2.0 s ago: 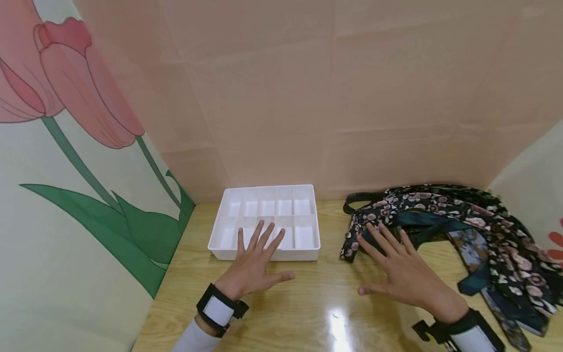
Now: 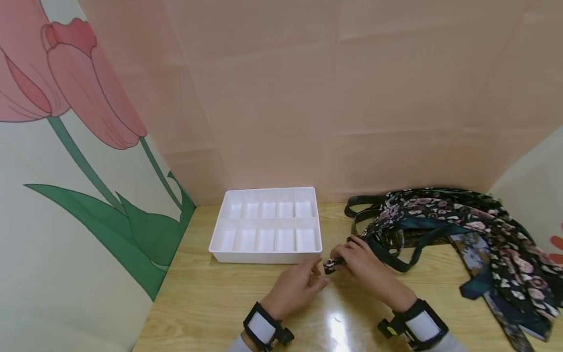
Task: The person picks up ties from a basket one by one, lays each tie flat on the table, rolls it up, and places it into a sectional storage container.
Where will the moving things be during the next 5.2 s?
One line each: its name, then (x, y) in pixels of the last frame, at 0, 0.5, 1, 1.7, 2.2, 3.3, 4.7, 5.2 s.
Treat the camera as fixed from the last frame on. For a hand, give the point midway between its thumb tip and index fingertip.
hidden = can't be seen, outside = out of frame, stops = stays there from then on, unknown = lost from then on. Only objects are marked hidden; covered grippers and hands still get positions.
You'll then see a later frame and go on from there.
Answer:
black tie with pink floral print: (453, 215) (447, 220) (422, 250) (375, 260) (358, 271) (351, 282) (341, 285) (341, 287)
left hand: (341, 268) (331, 275) (299, 273) (260, 271) (247, 270) (236, 269) (217, 268) (215, 269)
right hand: (350, 264) (346, 266) (368, 264) (411, 262) (441, 274) (446, 286) (457, 294) (464, 295)

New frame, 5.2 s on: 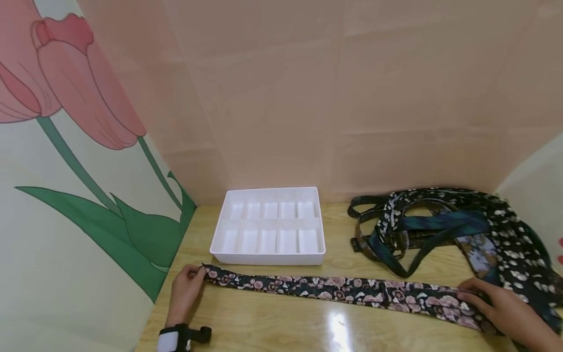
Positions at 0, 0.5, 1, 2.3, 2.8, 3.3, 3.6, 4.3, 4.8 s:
black tie with pink floral print: (345, 289) (346, 289) (345, 291) (356, 292) (357, 292) (361, 292) stops
left hand: (217, 270) (217, 273) (214, 275) (236, 276) (241, 277) (262, 281) (261, 287) (258, 284) (257, 285)
right hand: (471, 298) (472, 292) (454, 285) (292, 303) (292, 303) (292, 303) (292, 303) (258, 278) (257, 280)

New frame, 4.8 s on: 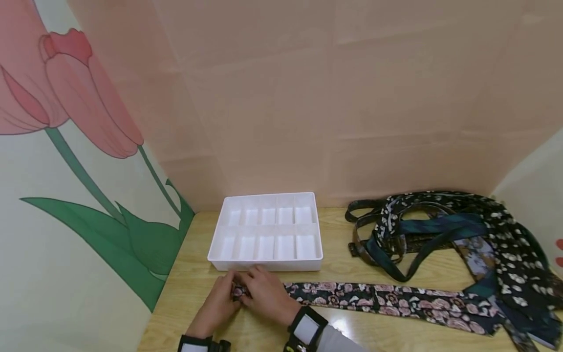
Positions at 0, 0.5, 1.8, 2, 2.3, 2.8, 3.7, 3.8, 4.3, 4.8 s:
left hand: (255, 291) (259, 298) (275, 297) (278, 298) (282, 299) (285, 296) (295, 299) stops
right hand: (254, 286) (260, 292) (278, 297) (283, 297) (283, 297) (289, 295) (297, 300) (299, 299) stops

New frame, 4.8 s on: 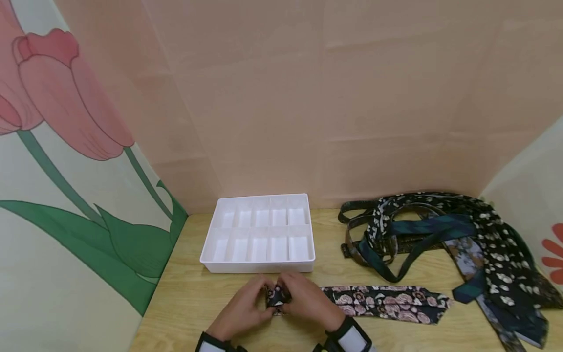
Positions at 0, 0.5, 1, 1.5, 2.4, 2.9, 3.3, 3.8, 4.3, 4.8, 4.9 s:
black tie with pink floral print: (350, 300) (347, 301) (346, 301) (343, 301) (288, 303) (288, 305) (289, 301) (292, 302) stops
left hand: (290, 300) (291, 303) (294, 305) (292, 304) (303, 305) (304, 306) (302, 303) (305, 305) stops
right hand: (294, 301) (295, 304) (295, 307) (294, 306) (301, 307) (303, 309) (305, 308) stops

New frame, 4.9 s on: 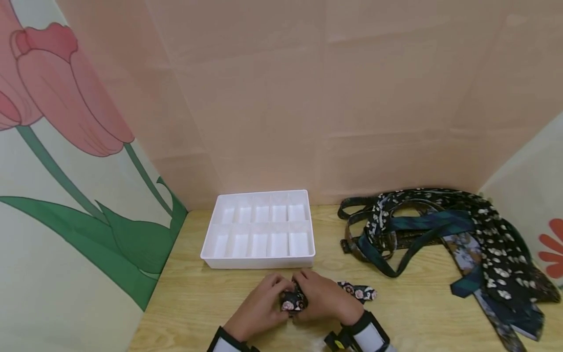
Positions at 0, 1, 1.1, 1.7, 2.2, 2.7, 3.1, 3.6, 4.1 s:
black tie with pink floral print: (294, 300) (293, 299) (295, 299) (296, 300) (296, 300) (299, 298) (298, 301) (300, 295) (304, 291)
left hand: (306, 302) (311, 299) (312, 299) (311, 302) (313, 301) (316, 300) (317, 303) (317, 291) (319, 293)
right hand: (309, 303) (309, 302) (310, 302) (312, 301) (314, 302) (315, 301) (312, 302) (316, 300) (318, 292)

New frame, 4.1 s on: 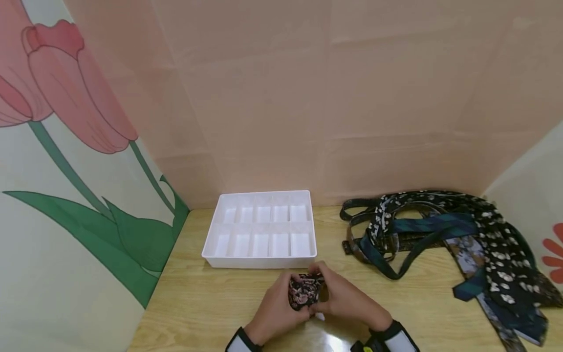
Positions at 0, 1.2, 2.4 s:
black tie with pink floral print: (305, 291) (296, 230) (306, 234)
left hand: (321, 294) (310, 232) (321, 239)

